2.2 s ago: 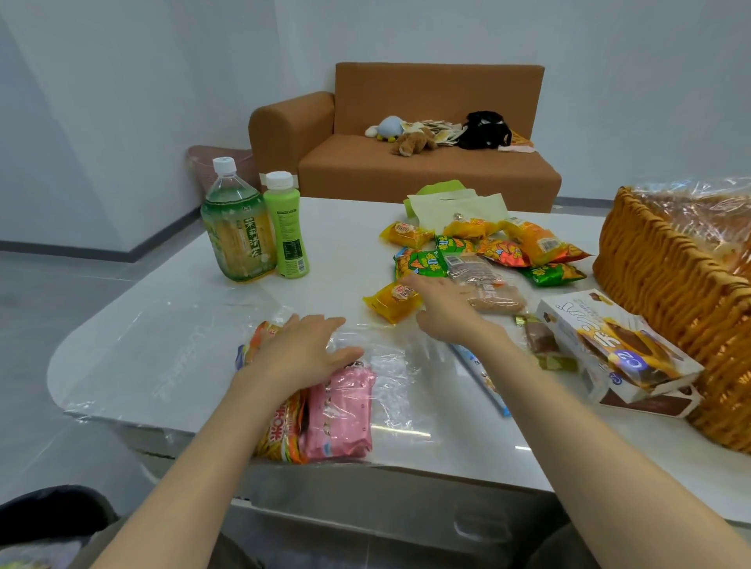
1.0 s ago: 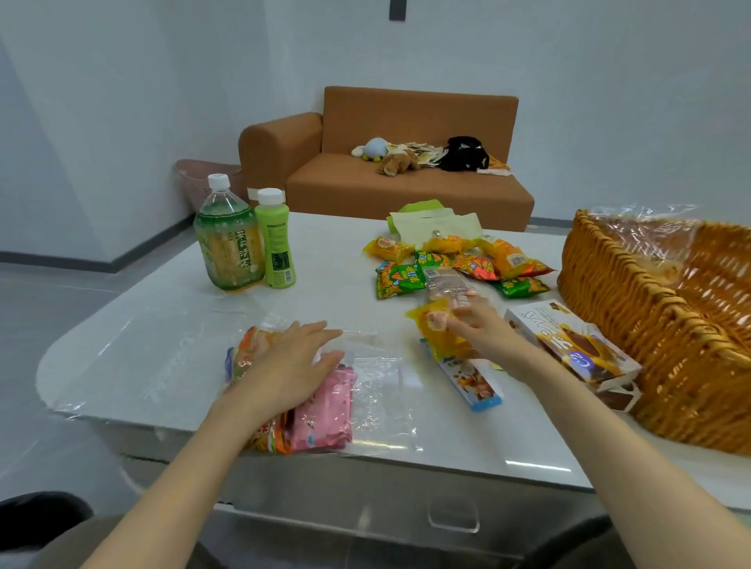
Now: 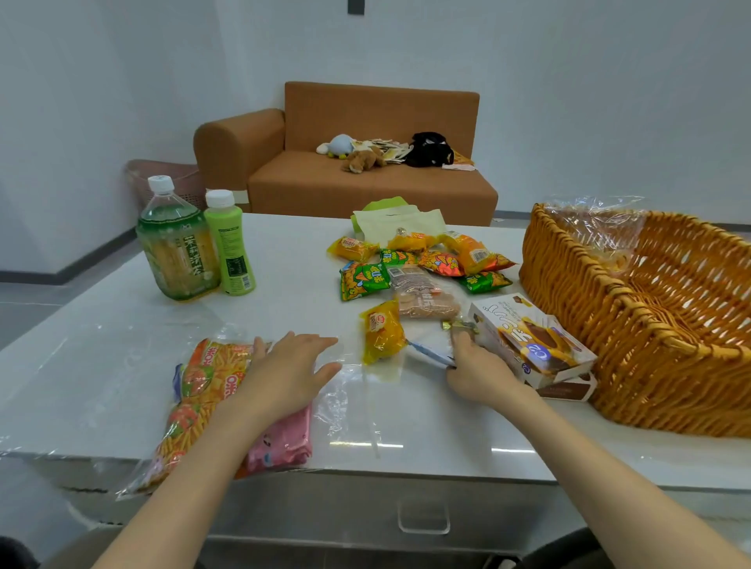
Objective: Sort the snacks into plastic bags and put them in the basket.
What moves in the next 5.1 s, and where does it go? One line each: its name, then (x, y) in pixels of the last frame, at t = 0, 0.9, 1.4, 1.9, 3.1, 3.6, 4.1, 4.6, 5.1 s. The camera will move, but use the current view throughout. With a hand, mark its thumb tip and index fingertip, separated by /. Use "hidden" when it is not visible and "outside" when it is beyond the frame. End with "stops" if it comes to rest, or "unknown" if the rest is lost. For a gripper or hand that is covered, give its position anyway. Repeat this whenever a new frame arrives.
clear bag of pink and orange snacks: (241, 405) (241, 405) (241, 405) (241, 405) (245, 417) (240, 415) (257, 411) stops
blue snack bar: (437, 355) (415, 353) (448, 352) (447, 343) stops
brown snack in green-edged wrapper: (460, 331) (406, 381) (413, 375) (407, 371) (330, 364) (285, 375) (319, 380) stops
clear packet of dark snacks with orange corners: (410, 280) (410, 280) (410, 280) (410, 280) (410, 280) (410, 280) (410, 280) (401, 276) (425, 255)
left hand: (341, 357)/(339, 330) (289, 351)/(285, 321) (306, 347)/(308, 320) (300, 342)/(300, 317) (253, 347)/(241, 329) (247, 350)/(237, 331) (264, 338)/(251, 320) (319, 320)/(317, 301) (310, 316)/(309, 296)
right hand: (454, 365)/(456, 340) (396, 370)/(428, 337) (440, 364)/(465, 325) (379, 379)/(415, 334) (340, 357)/(330, 358) (301, 373)/(299, 374) (358, 346)/(352, 340) (390, 296)/(403, 272) (446, 270)/(438, 268)

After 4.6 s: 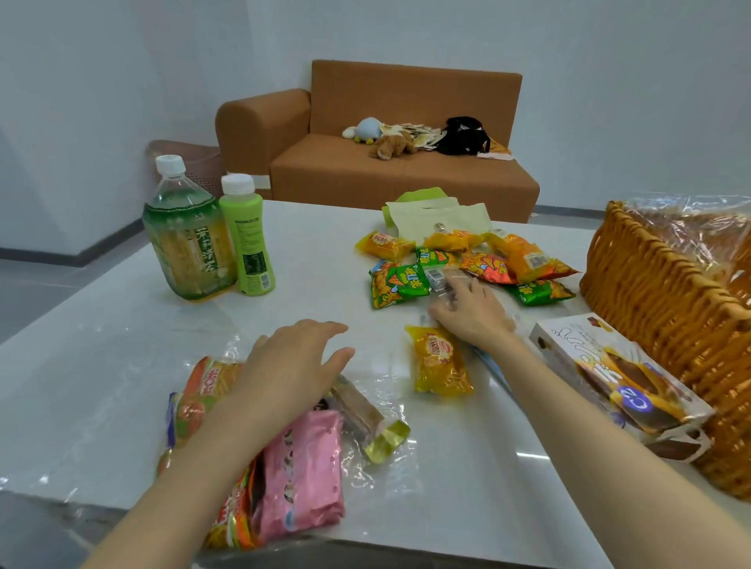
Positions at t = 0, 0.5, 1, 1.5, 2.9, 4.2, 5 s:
brown snack in green-edged wrapper: (365, 417) (365, 417) (365, 417) (365, 417) (365, 417) (365, 417) (320, 423)
clear packet of dark snacks with orange corners: (444, 283) (477, 262) (374, 329) (388, 388) (411, 411) (378, 415) (367, 409)
left hand: (351, 341)/(348, 315) (341, 336)/(339, 309) (328, 324)/(332, 316) (326, 366)/(331, 355) (330, 386)/(326, 345) (312, 413)/(305, 348) (310, 434)/(303, 347)
right hand: (431, 306)/(445, 278) (503, 280)/(492, 277) (411, 326)/(394, 330) (400, 374)/(391, 378) (412, 400)/(411, 398) (378, 397)/(370, 402) (376, 397)/(371, 404)

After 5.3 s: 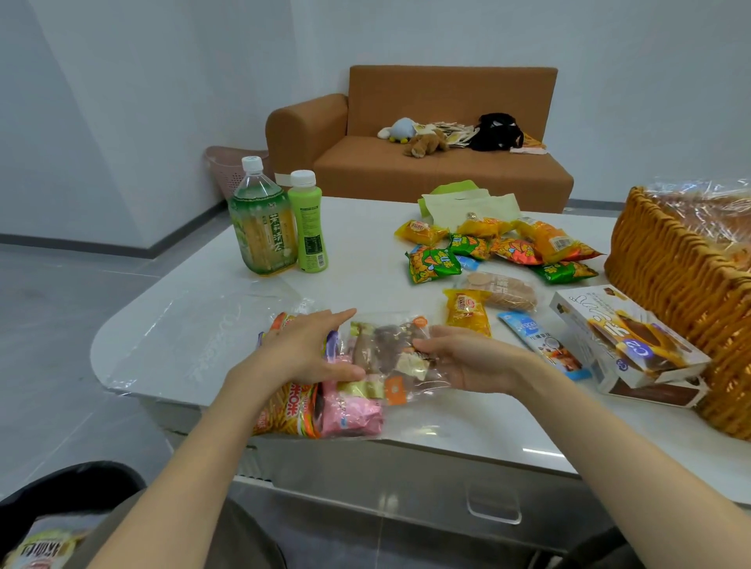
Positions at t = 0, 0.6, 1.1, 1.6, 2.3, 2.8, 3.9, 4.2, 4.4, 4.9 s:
clear bag of pink and orange snacks: (329, 387) (331, 385) (323, 386) (323, 388) (331, 387) (376, 375) (396, 339) stops
brown snack in green-edged wrapper: (365, 358) (365, 358) (365, 358) (365, 358) (367, 351) (413, 362) (406, 359) (405, 361) (405, 360) (415, 362)
clear packet of dark snacks with orange corners: (404, 355) (397, 359) (384, 347) hidden hidden hidden hidden hidden hidden hidden
left hand: (366, 370)/(356, 302) (358, 378)/(353, 308) (355, 376)/(347, 306) (354, 377)/(327, 309) (362, 375)/(337, 307) (395, 365)/(387, 293) (400, 433)/(404, 340) (371, 453)/(389, 375) (378, 416)/(386, 394) (350, 399)/(367, 382)
right hand: (411, 346)/(405, 347) (398, 360)/(394, 362) (387, 360)/(376, 362) (389, 362)/(387, 366) (369, 385)/(374, 386) (443, 316)/(445, 306) (426, 386)/(416, 321) (428, 438)/(411, 354) (454, 421)/(417, 363) (461, 394)/(435, 383)

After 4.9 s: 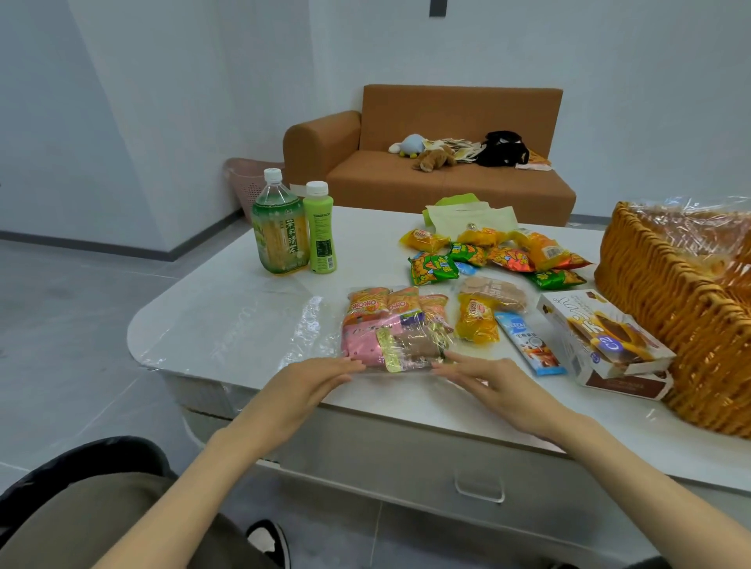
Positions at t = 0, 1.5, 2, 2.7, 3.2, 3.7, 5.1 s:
clear bag of pink and orange snacks: (395, 331) (388, 326) (380, 331) (395, 323) (385, 321) (383, 320) (407, 332)
brown snack in green-edged wrapper: (408, 347) (419, 333) (408, 348) (397, 340) (388, 341) (381, 342) (412, 356)
left hand: (351, 376)/(367, 364) (368, 358)/(350, 347) (372, 365)/(355, 351) (364, 299)/(370, 280) (370, 288)/(387, 279) (356, 290)/(359, 280) (382, 313)/(391, 290)
right hand: (449, 378)/(426, 368) (398, 383)/(374, 354) (403, 376)/(425, 318) (430, 303)/(427, 297) (394, 294)/(390, 283) (398, 301)/(393, 283) (432, 322)/(424, 295)

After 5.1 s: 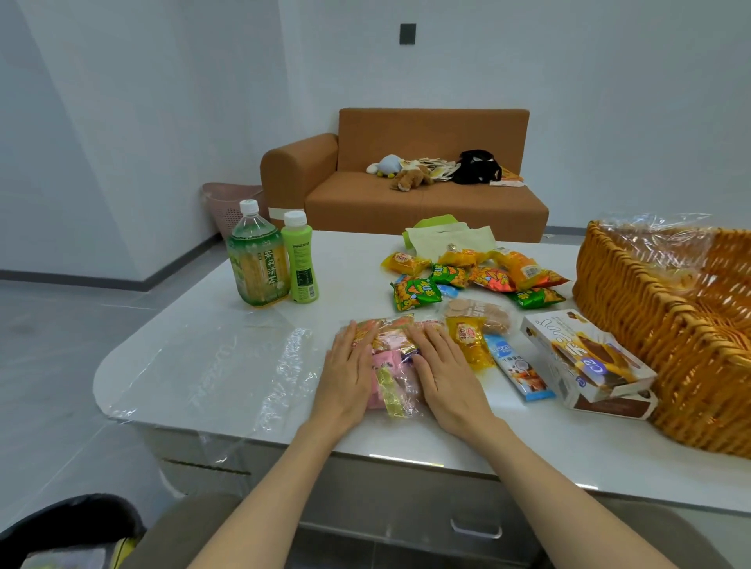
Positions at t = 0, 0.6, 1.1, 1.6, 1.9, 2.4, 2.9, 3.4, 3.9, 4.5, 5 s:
clear bag of pink and orange snacks: (392, 364) (405, 381) (407, 383) (413, 399) (436, 376) (489, 310) (580, 218) (693, 219) (679, 248) (626, 281) (625, 283)
yellow wrapped cake: (469, 340) (465, 323) (464, 334) stops
brown snack in green-edged wrapper: (399, 389) (445, 387) (450, 375) (467, 380) (494, 348) (582, 275) (669, 139) outside (731, 193) (645, 242) (646, 254)
left hand: (366, 345)/(374, 320) (362, 362)/(376, 371) (384, 344)/(371, 362) (392, 390)/(374, 380) (410, 401)/(377, 361) (576, 302)/(544, 277) (676, 161)/(621, 172) (710, 174)/(671, 171) (634, 237)/(617, 234) (624, 257)/(609, 231) (626, 255)/(610, 232)
right hand: (418, 353)/(408, 324) (462, 362)/(449, 338) (449, 378)/(482, 371) (444, 411)/(462, 398) (478, 401)/(504, 354) (609, 346)/(602, 249) outside/(747, 177) outside outside (680, 250)/(711, 260) (650, 281)/(661, 238)

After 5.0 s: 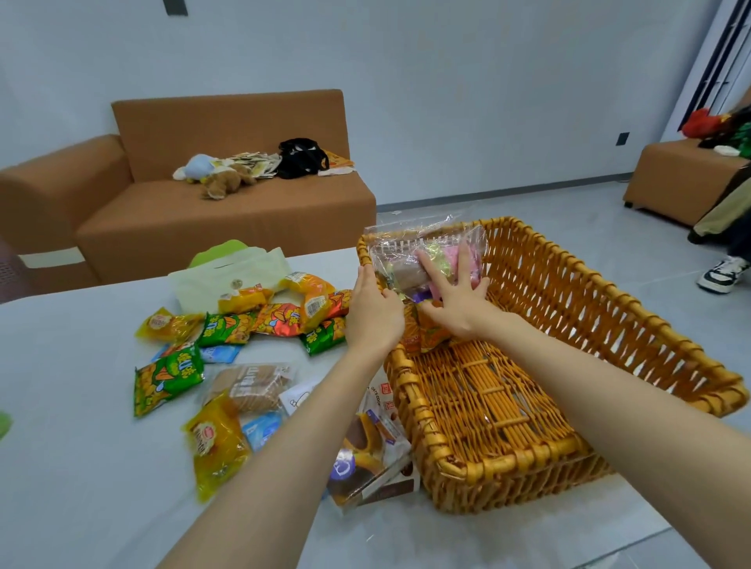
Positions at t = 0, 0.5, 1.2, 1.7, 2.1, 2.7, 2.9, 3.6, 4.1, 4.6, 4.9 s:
clear bag of pink and orange snacks: (425, 282) (426, 276) (426, 240) stops
empty clear plastic bag: outside outside outside outside outside outside outside outside outside (55, 481) outside
left hand: (382, 284)/(367, 255) (394, 288)/(370, 259) (231, 369)/(232, 306) outside outside outside outside outside outside outside outside
right hand: (420, 300)/(420, 250) (429, 303)/(428, 253) (345, 365)/(330, 289) outside/(100, 519) outside/(88, 521) (70, 563)/(70, 536) outside outside (68, 499)/(56, 513) (125, 455)/(105, 446) (34, 494)/outside

